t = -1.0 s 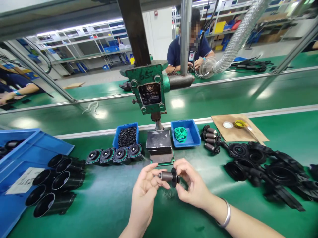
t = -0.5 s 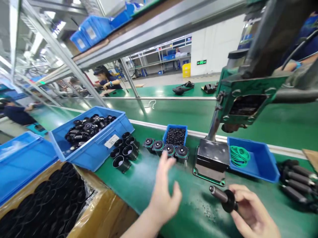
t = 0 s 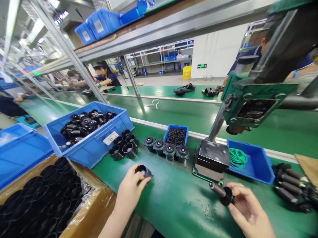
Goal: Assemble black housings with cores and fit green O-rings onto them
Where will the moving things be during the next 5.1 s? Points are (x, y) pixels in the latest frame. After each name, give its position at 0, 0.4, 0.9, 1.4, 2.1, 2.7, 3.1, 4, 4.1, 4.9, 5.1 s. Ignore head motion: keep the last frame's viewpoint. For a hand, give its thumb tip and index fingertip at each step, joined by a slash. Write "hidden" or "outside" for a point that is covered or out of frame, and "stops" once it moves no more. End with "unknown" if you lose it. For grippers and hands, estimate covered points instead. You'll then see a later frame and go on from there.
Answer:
black cylindrical housing: (143, 173) (173, 184) (175, 185) (175, 189) (175, 189) (174, 191) (186, 204) (205, 200) (203, 205) (207, 204) (206, 203)
rotor core with black disc: (222, 193) (222, 192) (219, 191) (220, 193) (219, 196) (218, 195) (215, 225) (212, 204) (211, 204) (208, 202) (207, 203)
left hand: (147, 175)/(142, 181) (178, 190)/(169, 166) (175, 196)/(169, 166) (179, 203)/(168, 165) (173, 199)/(170, 168) (175, 187)/(169, 187) (176, 187)/(180, 189) (207, 215)/(203, 187) (207, 215)/(206, 186) (211, 215)/(210, 194) (210, 215)/(208, 193)
right hand: (229, 201)/(232, 197) (229, 200)/(232, 195) (227, 198)/(230, 194) (226, 200)/(231, 197) (225, 205)/(231, 200) (226, 205)/(232, 200) outside/(225, 221) (222, 217)/(215, 208) (214, 209)/(212, 203) (253, 212)/(231, 207) (238, 208)/(225, 192)

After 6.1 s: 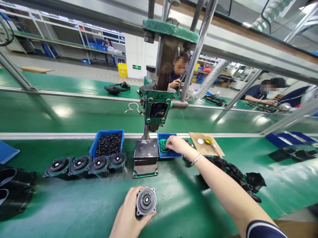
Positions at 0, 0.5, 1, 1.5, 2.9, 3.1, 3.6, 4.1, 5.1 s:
black cylindrical housing: (146, 202) (147, 200) (147, 200) (148, 203) (43, 196) (45, 191) stops
rotor core with black disc: (147, 200) (147, 197) (147, 197) (147, 201) (40, 192) (39, 188) stops
green O-ring: hidden (170, 161) (148, 198) (147, 212) (42, 193) (41, 190) stops
black cylindrical housing: (11, 200) (11, 200) (11, 200) (11, 200) (11, 200) (11, 200) (70, 200) (119, 200) (115, 195)
rotor core with black disc: (190, 160) (190, 160) (190, 160) (190, 160) (190, 160) (190, 160) (190, 160) (182, 171) (153, 206)
left hand: (150, 207)/(146, 191) (146, 208)/(139, 182) (138, 199)/(142, 200) (137, 212)/(143, 217) (38, 208)/(54, 181) (16, 216)/(24, 181) unknown
right hand: (164, 146)/(168, 146) (169, 161)/(168, 163) (156, 202)/(155, 198) (155, 218)/(152, 214) unknown

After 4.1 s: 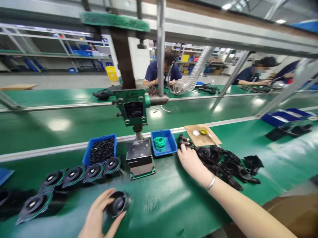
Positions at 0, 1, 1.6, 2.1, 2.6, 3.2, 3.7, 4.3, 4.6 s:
black cylindrical housing: (118, 204) (112, 201) stops
rotor core with black disc: (177, 166) (149, 206) (150, 202) (150, 199) (152, 194) (158, 185) stops
small black bushing: hidden hidden hidden hidden (104, 145) (146, 183) stops
left hand: (118, 213)/(114, 201) (150, 213)/(152, 203) (146, 211)/(151, 201) (109, 142)/(106, 143) (106, 143)/(103, 146) (144, 183)/(144, 180) (149, 182)/(148, 186) (147, 184)/(144, 174) (147, 186)/(143, 172)
right hand: (185, 154)/(181, 155) (155, 197)/(151, 186) (160, 209)/(153, 199) (159, 206)/(157, 193) (157, 199)/(160, 187) (162, 192)/(167, 183) (165, 197)/(165, 190) (167, 193)/(168, 184) (166, 193)/(168, 183)

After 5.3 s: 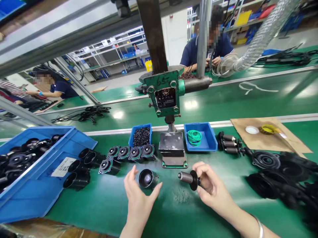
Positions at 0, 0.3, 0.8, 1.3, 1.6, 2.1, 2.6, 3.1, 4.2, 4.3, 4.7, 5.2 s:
black cylindrical housing: (147, 179) (148, 187) (144, 190) (147, 187) (147, 187) (147, 198) (159, 202) (171, 193) (180, 191) stops
rotor core with black disc: (189, 178) (188, 179) (187, 180) (186, 182) (186, 181) (175, 202) (175, 202) (174, 195) (181, 188) stops
small black bushing: (180, 175) (180, 175) (180, 177) (179, 178) (178, 178) (166, 199) hidden hidden hidden hidden hidden hidden
left hand: (157, 182)/(136, 167) (149, 195)/(143, 167) (149, 197)/(141, 170) (147, 186)/(144, 184) (148, 184)/(145, 186) (142, 186)/(150, 188) (157, 196)/(158, 189) (177, 202)/(170, 175) (187, 206)/(180, 182) (187, 205)/(180, 182) (185, 203)/(180, 182) (182, 199)/(179, 180)
right hand: (196, 187)/(199, 180) (194, 185)/(197, 179) (193, 184)/(196, 180) (192, 186)/(196, 180) (192, 185)/(195, 179) (185, 210)/(186, 195) (174, 216)/(177, 201) (179, 200)/(174, 194) (210, 180)/(197, 179) (191, 193)/(181, 174) (192, 189)/(183, 181) (196, 139)/(197, 140)

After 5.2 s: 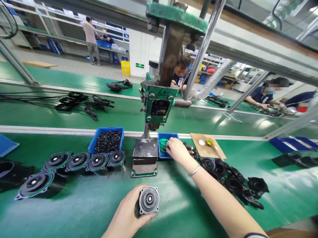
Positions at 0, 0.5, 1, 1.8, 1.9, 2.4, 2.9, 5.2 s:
black cylindrical housing: (148, 201) (148, 201) (149, 200) (149, 200) (149, 201) (150, 200) (128, 210) (65, 186)
rotor core with black disc: (150, 199) (150, 198) (149, 198) (149, 198) (150, 199) (150, 199) (129, 206) (61, 183)
green O-ring: hidden (171, 139) (150, 197) (150, 200) (150, 201) (150, 201) (130, 208) (62, 185)
left hand: (150, 211)/(149, 190) (151, 212)/(149, 189) (139, 202)/(144, 203) (137, 202)/(142, 204) (138, 202)/(142, 206) (135, 218)/(148, 214) (131, 223)/(135, 195) unknown
right hand: (167, 148)/(167, 149) (173, 143)/(172, 145) (158, 199)/(155, 200) (157, 213)/(156, 201) (155, 217)/(156, 202) (160, 216)/(152, 216) (166, 190)/(162, 188) (188, 165)/(186, 162)

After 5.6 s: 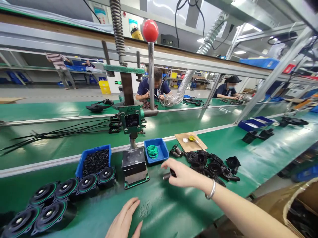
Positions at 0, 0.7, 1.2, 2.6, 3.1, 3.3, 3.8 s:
rotor core with black disc: (170, 174) (149, 193) (150, 192) (149, 195) stops
left hand: (139, 221)/(141, 201) (151, 200)/(151, 193) (154, 199)/(152, 191) (152, 203)/(151, 192) (149, 201)/(148, 193) stops
right hand: (171, 179)/(162, 171) (162, 182)/(159, 178) (168, 171)/(169, 168) (160, 183)/(160, 180) (155, 189)/(151, 184) (155, 192)/(150, 186) (156, 196)/(150, 188)

